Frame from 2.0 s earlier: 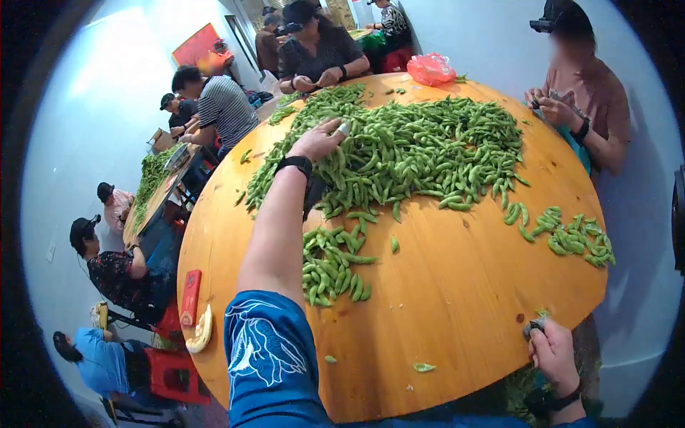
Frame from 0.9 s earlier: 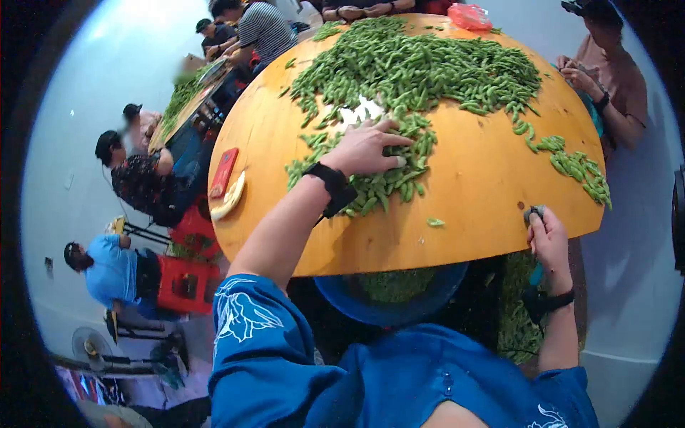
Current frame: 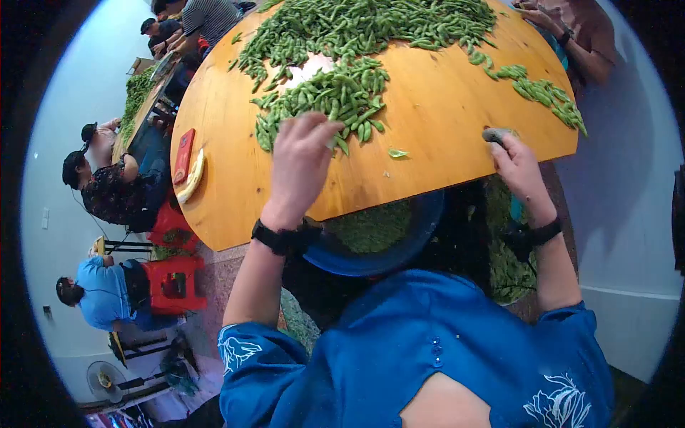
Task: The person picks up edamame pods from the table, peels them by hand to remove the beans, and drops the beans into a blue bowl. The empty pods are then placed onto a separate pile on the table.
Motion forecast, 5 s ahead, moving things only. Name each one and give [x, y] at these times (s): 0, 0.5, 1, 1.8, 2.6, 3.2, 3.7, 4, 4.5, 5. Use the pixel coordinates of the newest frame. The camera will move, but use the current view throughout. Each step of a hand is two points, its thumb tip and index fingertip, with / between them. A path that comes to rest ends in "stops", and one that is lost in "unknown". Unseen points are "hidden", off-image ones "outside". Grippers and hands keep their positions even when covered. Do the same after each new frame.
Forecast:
small knife with teal handle: [512, 187] [478, 199] [429, 216] [426, 243] [399, 222] [487, 192] [440, 220] [429, 236] [433, 251] [428, 253]
green edamame pod: hidden [333, 141] [379, 178] [385, 207] [374, 206] [466, 128] [468, 119] stops
green edamame pod: hidden hidden [320, 166] [320, 166] [320, 166] [320, 166] [347, 175] [379, 198] [384, 214] [386, 213]
left hand: [322, 142]/[328, 116] [328, 149]/[336, 137] [378, 191]/[382, 170] [379, 219]/[383, 192] [373, 210]/[376, 202] [359, 226]/[359, 217] [343, 182]/[344, 171] [374, 204]/[380, 190] [377, 217]/[385, 202] [384, 213]/[386, 199]
right hand: [495, 145]/[487, 137] [417, 159]/[417, 152] [400, 192]/[395, 201] [396, 215]/[382, 205] [391, 219]/[381, 206] [478, 150]/[471, 148] [416, 189]/[403, 181] [397, 211]/[393, 221] [399, 218]/[392, 224] [396, 216]/[387, 220]

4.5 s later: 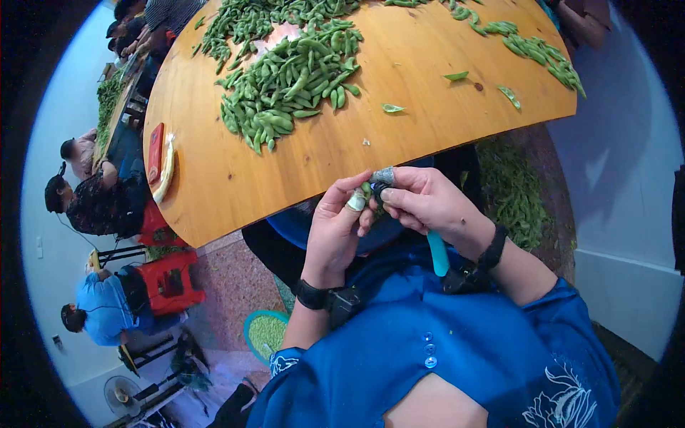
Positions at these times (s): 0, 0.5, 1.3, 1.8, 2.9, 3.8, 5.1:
small knife with teal handle: [426, 230] [421, 232] [400, 233] [507, 163] [424, 230] [411, 245] [414, 226]
green edamame pod: [366, 190] [369, 189] [351, 195] [483, 98] hidden hidden [481, 94]
left hand: [359, 194]/[367, 175] [366, 189]/[368, 173] [342, 197]/[351, 186] [291, 168]/[291, 146] [361, 200]/[366, 166] [360, 207]/[361, 181] [352, 198]/[348, 190]
right hand: [384, 194]/[377, 202] [380, 192]/[371, 197] [366, 203]/[351, 196] [498, 121]/[490, 108] [389, 202]/[379, 198] [376, 208]/[363, 212] [370, 204]/[375, 203]

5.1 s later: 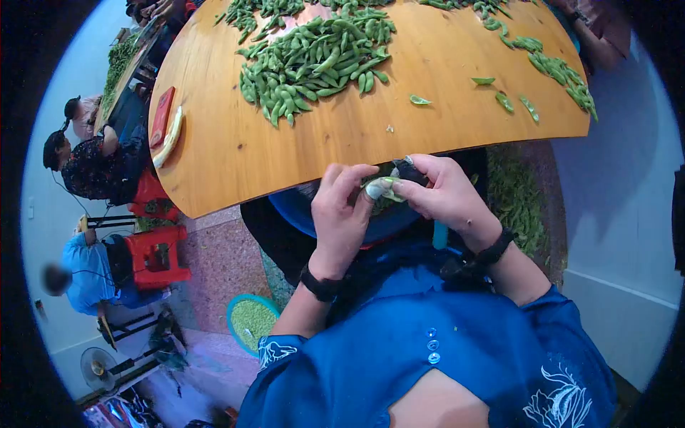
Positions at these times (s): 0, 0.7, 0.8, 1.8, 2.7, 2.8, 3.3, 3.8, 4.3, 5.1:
small knife with teal handle: [432, 217] [429, 210] [427, 206] [502, 154] [459, 167] [457, 182] [444, 232] [425, 241] [428, 239] [525, 158]
green edamame pod: [387, 188] [378, 180] [376, 177] [448, 83] stops
green edamame pod: hidden hidden hidden hidden [343, 113] [374, 133] [377, 180] [375, 184] [375, 189] [507, 105]
left hand: [372, 182]/[369, 173] [366, 172]/[370, 178] [362, 167]/[369, 176] [376, 255]/[374, 252] [341, 124]/[341, 117] [378, 146]/[375, 124] [371, 191]/[379, 167] [375, 188]/[380, 174] [370, 192]/[379, 170] [297, 123]/[294, 113]
right hand: [392, 190]/[395, 191] [386, 180]/[389, 183] [384, 176]/[389, 175] [491, 106]/[479, 101] [432, 138]/[409, 126] [419, 145]/[399, 145] [404, 197]/[396, 204] [391, 200]/[377, 189] [396, 205]/[384, 197] [522, 113]/[521, 100]

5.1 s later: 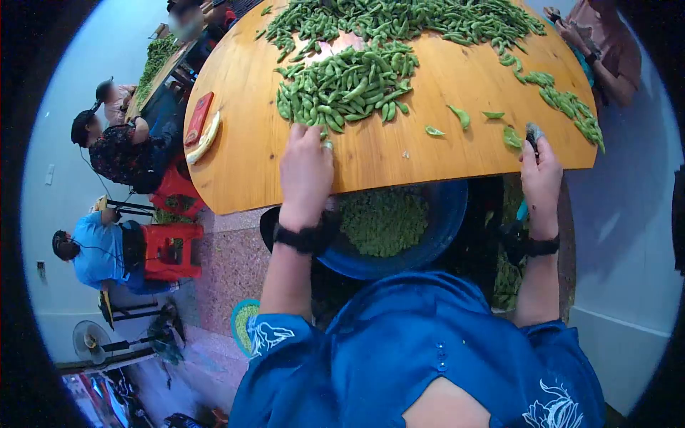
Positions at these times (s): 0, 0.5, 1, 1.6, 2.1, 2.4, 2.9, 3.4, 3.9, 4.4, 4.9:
small knife with teal handle: [527, 187] [513, 181] [506, 190] [439, 229] [437, 245] [441, 253] [416, 222] [415, 223] [529, 226] [541, 251] [490, 252]
green edamame pod: hidden hidden [322, 122] [388, 181] [391, 198] [397, 202] [393, 211] [391, 212] [517, 195] hidden hidden
green edamame pod: hidden hidden hidden hidden hidden hidden hidden hidden hidden [328, 128] [417, 193]
left hand: [326, 142]/[324, 132] [375, 195]/[376, 185] [319, 115]/[308, 117] [394, 201]/[388, 164] [393, 209]/[393, 187] [391, 213]/[396, 194] [389, 212]/[400, 213] [393, 224]/[402, 218] [350, 175]/[356, 161] [324, 130]/[331, 121] [412, 206]/[417, 187]
right hand: [525, 145]/[526, 133] [506, 157]/[506, 144] [498, 165]/[497, 149] [406, 194]/[393, 197] [406, 211]/[391, 202] [413, 216]/[397, 209] [409, 223]/[396, 213] [407, 225]/[397, 212] [524, 207]/[522, 189] [541, 215]/[542, 202] [474, 217]/[463, 196]

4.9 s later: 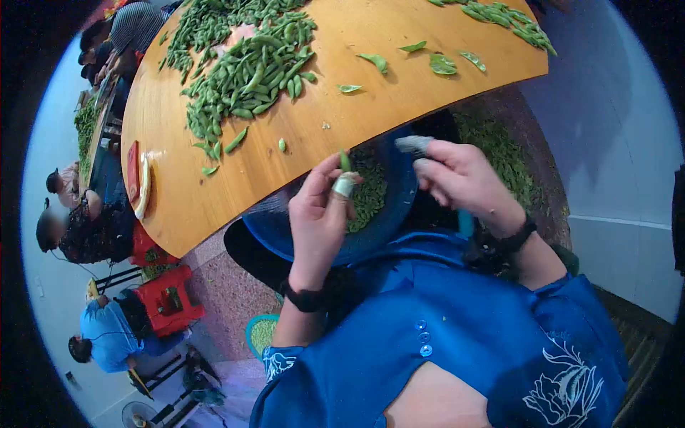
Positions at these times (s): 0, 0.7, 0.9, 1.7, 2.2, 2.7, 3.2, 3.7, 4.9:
small knife with teal handle: [455, 201] [390, 223] [390, 224] [369, 200] [358, 189] [370, 181] [371, 202] [368, 181] [374, 147]
green edamame pod: [346, 164] [324, 172] [322, 174] [298, 153] [295, 141] [317, 139] [325, 154] [328, 161] [337, 152]
left hand: [345, 181]/[345, 157] [331, 191]/[317, 163] [327, 192]/[319, 167] [286, 151]/[296, 144] [239, 152]/[248, 143] [316, 173]/[299, 126] [324, 170]/[328, 139] [316, 171]/[322, 140] [336, 166]/[331, 163]
right hand: [421, 168]/[402, 148] [341, 187]/[329, 187] [343, 183]/[330, 187] [319, 153]/[306, 159] [317, 141]/[304, 137] [317, 151]/[321, 151] [328, 161]/[323, 167] [336, 174]/[335, 170] [346, 151]/[354, 146]

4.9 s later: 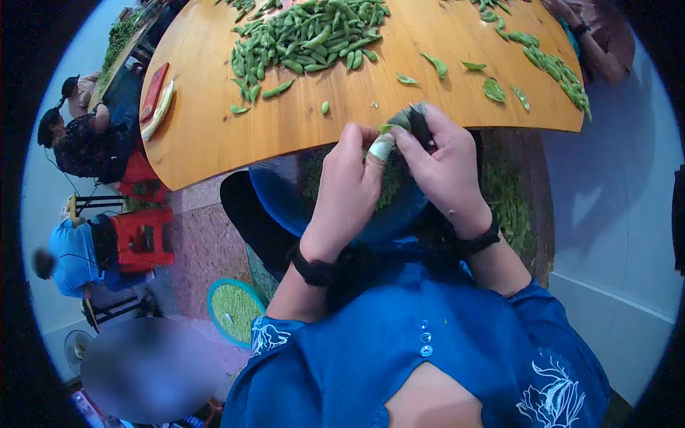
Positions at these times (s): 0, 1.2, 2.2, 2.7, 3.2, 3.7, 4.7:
small knife with teal handle: [424, 137] [532, 217] [452, 183] [442, 188] [425, 203] [434, 204] [402, 182]
green edamame pod: [278, 90] [278, 90] [347, 97] [383, 119] [373, 139] [376, 149] [366, 168]
left hand: [382, 142]/[376, 139] [328, 143]/[320, 143] [342, 112]/[342, 98] [381, 141]/[382, 116] [372, 154]/[373, 137] [363, 150]/[376, 134] [362, 166]/[374, 153]
right hand: [397, 131]/[405, 130] [531, 183]/[531, 170] [426, 151]/[406, 139] [403, 144]/[398, 157] [389, 158]/[376, 153] [400, 162]/[381, 152] [387, 180]/[374, 164]

